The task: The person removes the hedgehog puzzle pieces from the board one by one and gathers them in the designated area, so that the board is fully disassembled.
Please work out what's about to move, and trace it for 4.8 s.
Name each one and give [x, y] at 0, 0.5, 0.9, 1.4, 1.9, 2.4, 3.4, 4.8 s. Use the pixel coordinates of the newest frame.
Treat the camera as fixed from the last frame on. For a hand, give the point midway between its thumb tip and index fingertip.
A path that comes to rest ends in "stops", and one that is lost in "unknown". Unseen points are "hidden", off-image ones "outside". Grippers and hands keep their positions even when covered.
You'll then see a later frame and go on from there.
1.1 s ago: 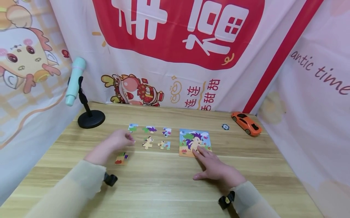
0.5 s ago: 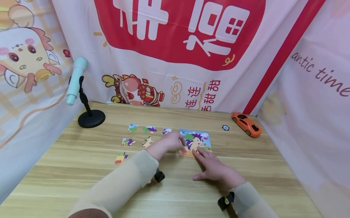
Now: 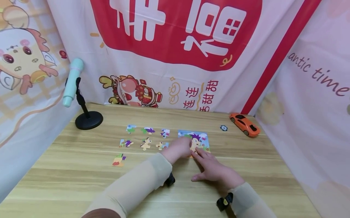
cream and orange hedgehog-body puzzle piece: [193, 152] [193, 153] [195, 152] [196, 152] [196, 151] [189, 150] [142, 161] [142, 160]
left hand: [188, 150] [188, 151] [189, 151] [188, 151] [188, 148] [180, 144] [135, 155] [193, 148]

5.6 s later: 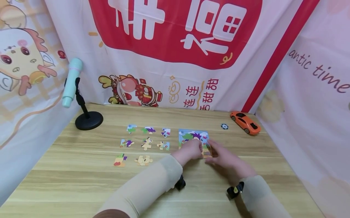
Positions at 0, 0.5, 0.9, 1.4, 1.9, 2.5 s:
green and orange corner puzzle piece: [207, 153] [207, 152] [206, 151] [189, 150] [170, 157] [167, 162]
left hand: [199, 155] [199, 154] [198, 153] [182, 148] [163, 159] [160, 166]

